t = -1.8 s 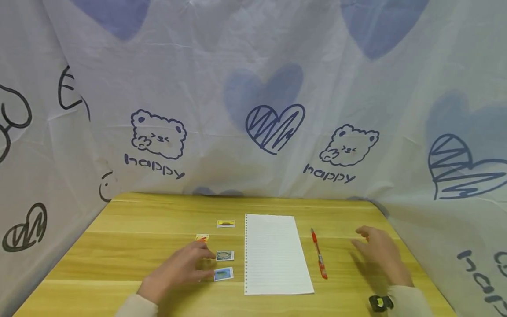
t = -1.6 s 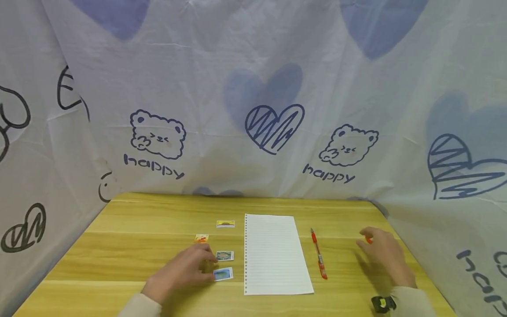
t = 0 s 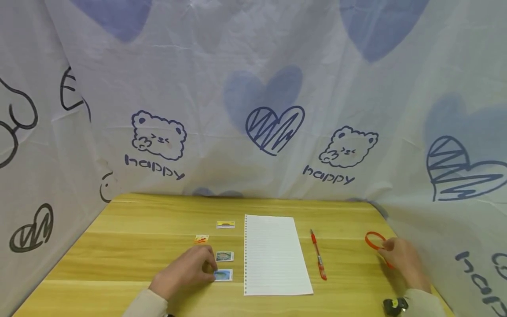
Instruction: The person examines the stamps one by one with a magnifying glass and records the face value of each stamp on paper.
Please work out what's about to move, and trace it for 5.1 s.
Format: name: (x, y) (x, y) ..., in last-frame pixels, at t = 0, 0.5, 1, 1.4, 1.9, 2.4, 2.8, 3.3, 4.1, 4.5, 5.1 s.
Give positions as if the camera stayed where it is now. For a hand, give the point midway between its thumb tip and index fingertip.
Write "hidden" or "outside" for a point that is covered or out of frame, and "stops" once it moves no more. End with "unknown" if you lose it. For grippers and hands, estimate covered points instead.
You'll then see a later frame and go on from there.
orange magnifying glass: (379, 245) (380, 246) (378, 247) (371, 244) (354, 237) (335, 238) (318, 239) (299, 244) (278, 248) (270, 254) (260, 258)
right hand: (373, 244) (376, 254) (380, 255) (376, 252) (360, 241) (342, 241) (327, 240) (309, 243) (290, 246) (283, 250) (273, 254)

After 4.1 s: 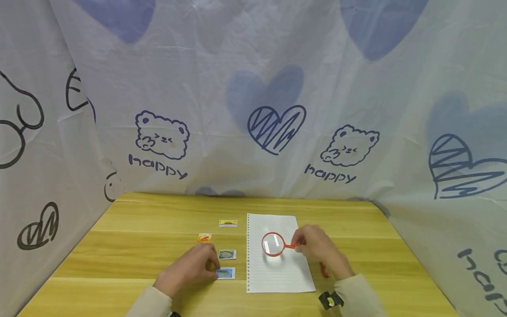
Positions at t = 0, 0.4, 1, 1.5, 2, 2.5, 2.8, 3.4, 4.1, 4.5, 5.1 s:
orange magnifying glass: (280, 246) (272, 252) (262, 256) (253, 259) (247, 264) (243, 268) (242, 269) (241, 270) (240, 271) (241, 271) (245, 266)
right hand: (291, 244) (285, 249) (275, 252) (267, 254) (261, 258) (258, 262) (257, 262) (257, 264) (256, 264) (256, 264) (259, 260)

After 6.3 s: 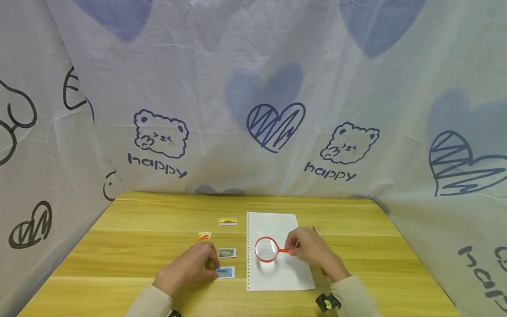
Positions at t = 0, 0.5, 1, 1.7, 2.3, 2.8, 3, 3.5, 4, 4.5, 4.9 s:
orange magnifying glass: (273, 250) (290, 248) (306, 246) (325, 239) (341, 239) (352, 240) (357, 241) (363, 243) stops
right hand: (286, 247) (302, 247) (315, 247) (333, 242) (347, 242) (358, 243) (363, 244) (367, 246) (369, 248) (370, 250) (369, 241)

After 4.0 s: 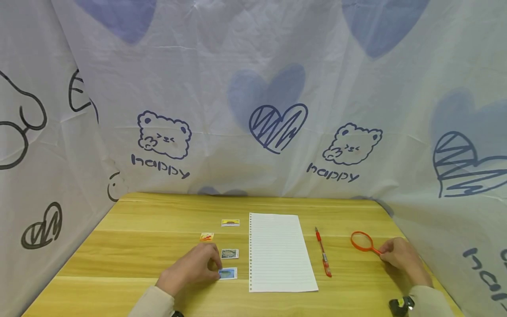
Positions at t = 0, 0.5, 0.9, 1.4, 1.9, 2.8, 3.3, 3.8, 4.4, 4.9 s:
red pen: (323, 252) (323, 252) (323, 252) (323, 252) (323, 252) (323, 251) (322, 251) (324, 252) (320, 251) (312, 230)
left hand: (221, 267) (221, 267) (221, 267) (234, 249) (246, 239) (250, 243) stops
right hand: (373, 250) (373, 251) (372, 242) (345, 231) (322, 232) (316, 236) (315, 237) (316, 238) (315, 236) (308, 228)

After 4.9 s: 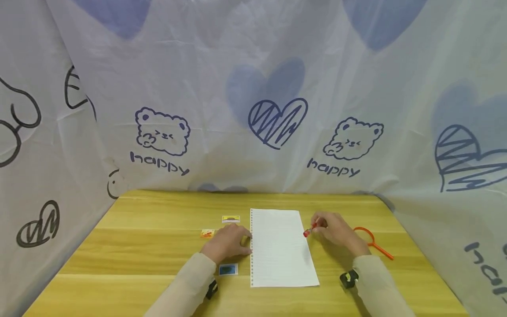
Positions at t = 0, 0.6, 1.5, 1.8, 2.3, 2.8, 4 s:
red pen: (313, 226) (308, 209) (298, 209) (297, 212) (294, 212) (287, 212) (280, 213)
right hand: (309, 224) (299, 218) (285, 219) (282, 220) (277, 220) (271, 220) (262, 222)

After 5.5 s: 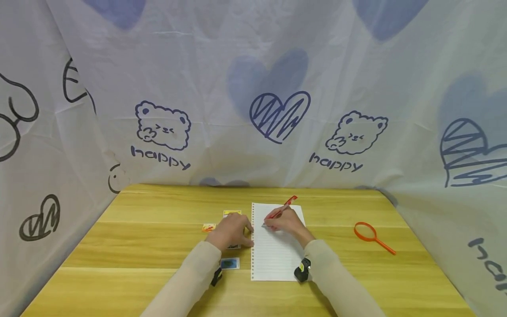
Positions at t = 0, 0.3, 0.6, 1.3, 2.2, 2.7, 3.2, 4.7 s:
red pen: (280, 210) (280, 211) (280, 211) (280, 211) (282, 211) (282, 211) (283, 211) (292, 216)
right hand: (263, 218) (263, 218) (263, 218) (263, 218) (265, 218) (265, 218) (266, 219) (280, 216)

